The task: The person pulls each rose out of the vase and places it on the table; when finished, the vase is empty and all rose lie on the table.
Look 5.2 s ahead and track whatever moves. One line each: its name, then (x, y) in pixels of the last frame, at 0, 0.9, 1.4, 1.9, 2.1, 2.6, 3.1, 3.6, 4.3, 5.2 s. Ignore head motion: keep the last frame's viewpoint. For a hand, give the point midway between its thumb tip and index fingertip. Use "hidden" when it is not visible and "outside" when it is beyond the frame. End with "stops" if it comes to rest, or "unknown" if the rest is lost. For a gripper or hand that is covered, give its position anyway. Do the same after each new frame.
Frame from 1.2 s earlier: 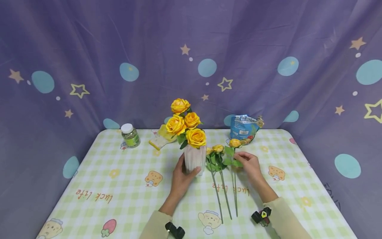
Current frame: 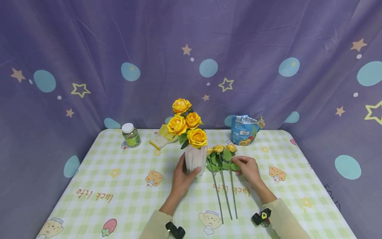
yellow rose: (197, 137) (197, 137) (197, 137) (197, 137) (197, 137) (197, 137) (197, 137) (197, 137) (196, 139) (204, 132)
right hand: (228, 158) (236, 150) (236, 148) (231, 148) (225, 150) (207, 152) (198, 146) (193, 144) (190, 144) (197, 138)

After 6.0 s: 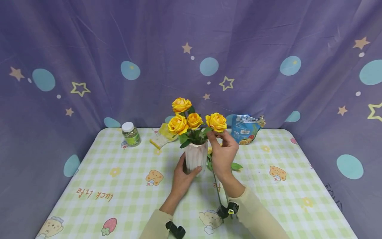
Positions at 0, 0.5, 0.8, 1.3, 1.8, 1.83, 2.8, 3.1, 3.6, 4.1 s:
yellow rose: (217, 122) (229, 118) (239, 115) (261, 113) (278, 112) (279, 112) (309, 111) (307, 110) (288, 111) (277, 115)
right hand: (205, 132) (214, 127) (223, 125) (240, 121) (255, 117) (256, 117) (283, 117) (282, 118) (269, 121) (263, 126)

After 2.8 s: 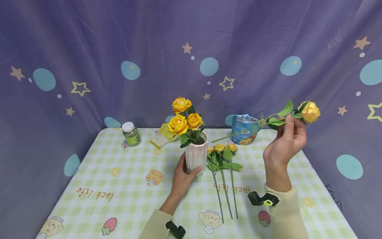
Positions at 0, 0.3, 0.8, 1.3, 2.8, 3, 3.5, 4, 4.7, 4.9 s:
yellow rose: (309, 112) (307, 110) (288, 111) (277, 115) (253, 137) (250, 141) (245, 146) (242, 149) stops
right hand: (283, 117) (282, 118) (269, 121) (263, 126) (247, 147) (245, 150) (240, 155) (239, 157) (241, 157) (242, 156)

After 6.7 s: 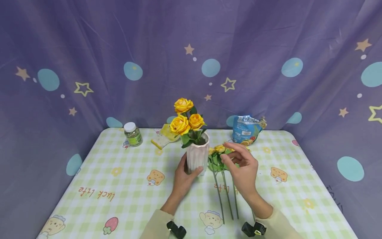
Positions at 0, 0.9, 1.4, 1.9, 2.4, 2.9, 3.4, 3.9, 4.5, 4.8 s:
right hand: (219, 149) (192, 152) (198, 142) (200, 135) (198, 132) (195, 131) (193, 131) stops

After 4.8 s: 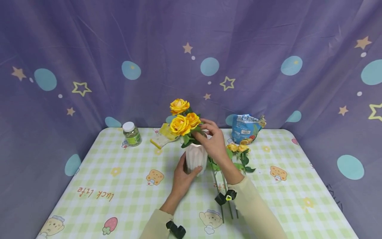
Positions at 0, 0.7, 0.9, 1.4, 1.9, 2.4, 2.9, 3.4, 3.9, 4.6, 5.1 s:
yellow rose: (193, 120) (194, 119) (197, 116) (204, 113) (217, 109) (229, 106) (240, 102) (254, 99) (274, 94) (300, 91) (319, 94)
right hand: (190, 132) (190, 130) (193, 128) (197, 126) (206, 124) (214, 119) (221, 115) (232, 111) (247, 105) (269, 101) (285, 104)

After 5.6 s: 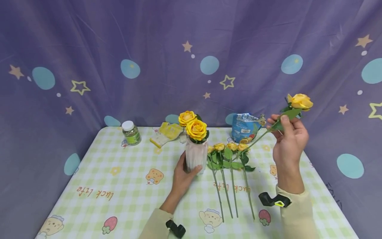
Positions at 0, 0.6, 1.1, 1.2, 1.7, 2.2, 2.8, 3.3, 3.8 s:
yellow rose: (300, 102) (276, 117) (266, 131) (264, 133) (259, 140) (256, 145) (255, 147) stops
right hand: (277, 114) (263, 130) (258, 143) (258, 145) (255, 151) (253, 156) (256, 158) (259, 153) (260, 150)

